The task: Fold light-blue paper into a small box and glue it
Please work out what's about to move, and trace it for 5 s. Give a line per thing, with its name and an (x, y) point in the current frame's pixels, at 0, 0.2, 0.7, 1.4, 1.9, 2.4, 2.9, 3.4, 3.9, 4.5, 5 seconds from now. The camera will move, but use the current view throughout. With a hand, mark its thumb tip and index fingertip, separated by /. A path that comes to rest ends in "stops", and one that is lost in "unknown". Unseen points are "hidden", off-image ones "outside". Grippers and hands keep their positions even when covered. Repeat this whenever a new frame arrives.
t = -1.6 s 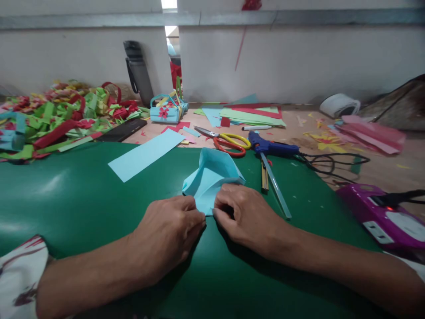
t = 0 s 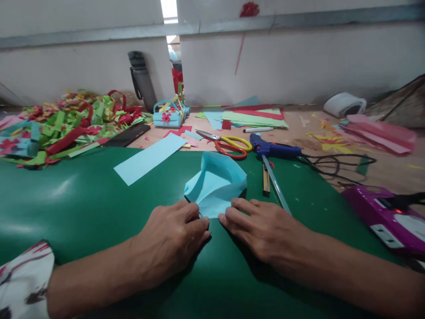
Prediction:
folded light-blue paper box: (215, 184) (215, 184) (218, 184) (218, 184) (216, 185) (218, 194) (259, 146) (260, 158) (254, 179) (251, 181) (255, 181)
left hand: (209, 230)/(203, 232) (209, 231)/(204, 234) (214, 242)/(212, 218) (217, 237)/(208, 230) (217, 237)/(206, 236) (195, 187)/(213, 167) (271, 162)/(246, 156) (254, 175)/(225, 184) (282, 165)/(245, 191) (262, 159)/(241, 163) (269, 184)/(248, 176)
right hand: (235, 233)/(228, 230) (238, 236)/(234, 231) (235, 237)/(228, 229) (236, 228)/(224, 223) (232, 233)/(223, 227) (248, 205)/(218, 191) (277, 142)/(268, 151) (278, 138)/(272, 153) (268, 154)/(261, 163) (273, 175)/(272, 149) (274, 176)/(263, 156)

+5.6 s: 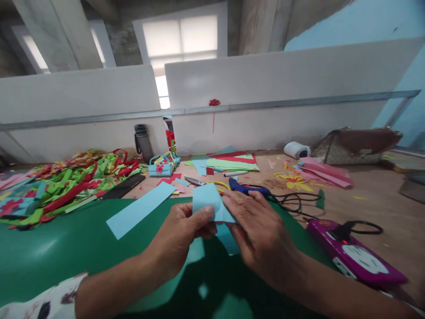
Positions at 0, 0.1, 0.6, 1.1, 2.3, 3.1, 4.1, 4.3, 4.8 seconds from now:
folded light-blue paper box: (216, 213) (218, 217) (211, 213) (211, 203) (237, 230) (235, 229) (235, 232) stops
left hand: (216, 207)/(218, 224) (206, 206)/(214, 236) (197, 215)/(200, 212) (225, 221)/(218, 225) (219, 232)/(227, 225) (219, 228)/(224, 225) (220, 236)/(228, 237) (221, 237)/(227, 239) (220, 240)/(225, 239)
right hand: (234, 219)/(220, 200) (236, 216)/(222, 201) (232, 218)/(221, 216) (224, 227)/(216, 205) (231, 206)/(222, 181) (230, 219)/(217, 185) (230, 223)/(216, 193) (230, 224)/(215, 194) (230, 225)/(215, 203)

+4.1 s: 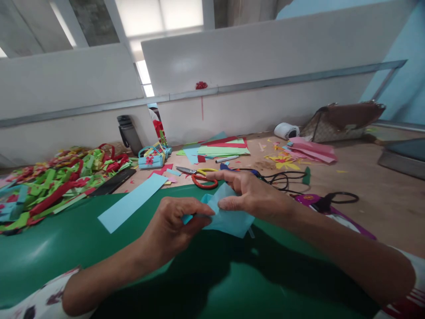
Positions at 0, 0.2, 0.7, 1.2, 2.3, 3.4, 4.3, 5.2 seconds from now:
folded light-blue paper box: (222, 214) (222, 214) (221, 214) (219, 215) (216, 215) (201, 194) stops
left hand: (208, 219)/(215, 219) (209, 220)/(214, 221) (208, 222)/(213, 221) (211, 223)/(204, 210) (210, 221)/(208, 211) (199, 202)/(193, 184) (201, 204)/(196, 187) (205, 205)/(210, 205)
right hand: (218, 205)/(204, 178) (218, 207)/(203, 179) (217, 208)/(203, 188) (216, 211)/(202, 189) (216, 222)/(198, 196) (213, 203)/(212, 198) (215, 200)/(217, 208) (218, 199)/(216, 210)

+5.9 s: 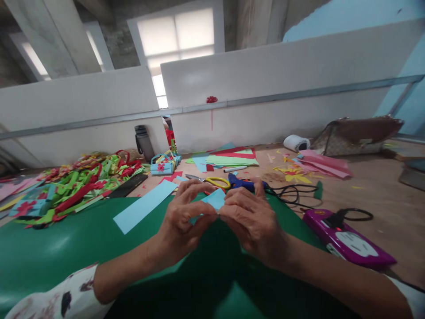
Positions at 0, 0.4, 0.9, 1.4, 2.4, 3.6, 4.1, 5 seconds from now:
folded light-blue paper box: (212, 201) (214, 198) (213, 194) (210, 197) (210, 201) (207, 200) (204, 213) (193, 212)
left hand: (214, 212)/(219, 218) (212, 212)/(217, 221) (211, 210)/(219, 217) (202, 209)/(210, 214) (210, 208)/(215, 216) (203, 206)/(204, 212) (206, 211)/(200, 205) (196, 200)/(195, 202)
right hand: (226, 213)/(222, 219) (228, 209)/(223, 218) (226, 210)/(220, 216) (230, 208)/(225, 215) (225, 213)/(221, 218) (223, 210)/(219, 210) (226, 206)/(224, 213) (239, 194)/(239, 184)

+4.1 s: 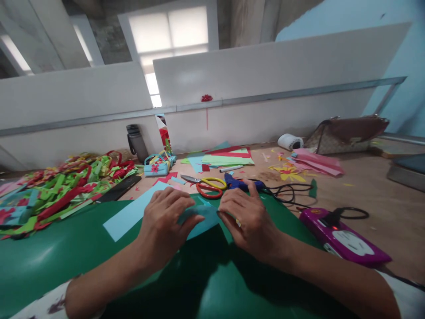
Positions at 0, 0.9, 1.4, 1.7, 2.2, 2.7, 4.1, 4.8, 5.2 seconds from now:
folded light-blue paper box: (201, 217) (189, 217) (185, 204) (174, 188) (186, 207) (188, 208) (194, 207) (199, 209) (192, 210)
blue hot glue gun: (236, 183) (232, 184) (232, 182) (242, 165) (247, 186) (248, 184) (257, 174) (255, 178) (256, 182)
small light-blue paper strip: hidden hidden hidden (246, 145) (213, 185) (208, 187) (187, 160) hidden hidden
left hand: (203, 214)/(196, 208) (192, 203)/(191, 206) (186, 195)/(181, 205) (179, 190)/(175, 199) (186, 204)/(183, 213) (187, 204)/(185, 210) (183, 169)/(183, 172) (206, 205)/(202, 196) (196, 194)/(192, 201)
right hand: (223, 208)/(221, 216) (236, 194)/(236, 184) (237, 190)/(237, 181) (254, 178)/(246, 162) (246, 207)/(245, 204) (247, 198)/(240, 201) (247, 184)/(245, 183) (245, 191)/(240, 192) (249, 197)/(236, 196)

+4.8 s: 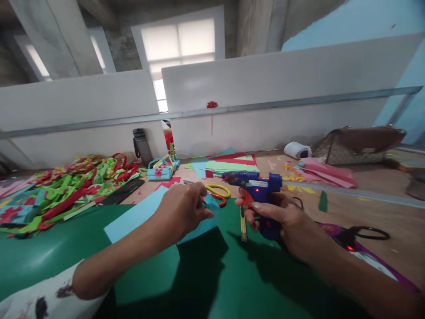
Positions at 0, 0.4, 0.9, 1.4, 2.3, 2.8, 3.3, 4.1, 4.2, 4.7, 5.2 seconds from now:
folded light-blue paper box: (201, 219) (194, 220) (188, 199) (190, 201) (190, 202) (190, 202) (191, 205) (226, 228) (227, 229) (224, 229) (221, 226)
blue hot glue gun: (260, 191) (262, 195) (254, 207) (248, 211) (247, 209) (247, 210) (256, 201) (251, 202) (251, 202) (247, 206) (249, 209)
left hand: (208, 215)/(204, 206) (198, 203)/(193, 211) (189, 205)/(190, 210) (189, 209)/(192, 214) (191, 208)/(191, 217) (190, 209)/(192, 218) (190, 207)/(190, 214) (223, 223)/(215, 233) (224, 224)/(216, 234) (223, 225)/(217, 234) (225, 224)/(230, 228)
right hand: (250, 203)/(245, 204) (254, 210)/(240, 209) (252, 230)/(247, 235) (246, 233)/(252, 242) (247, 232)/(258, 245) (248, 234)/(266, 250) (252, 226)/(267, 234) unknown

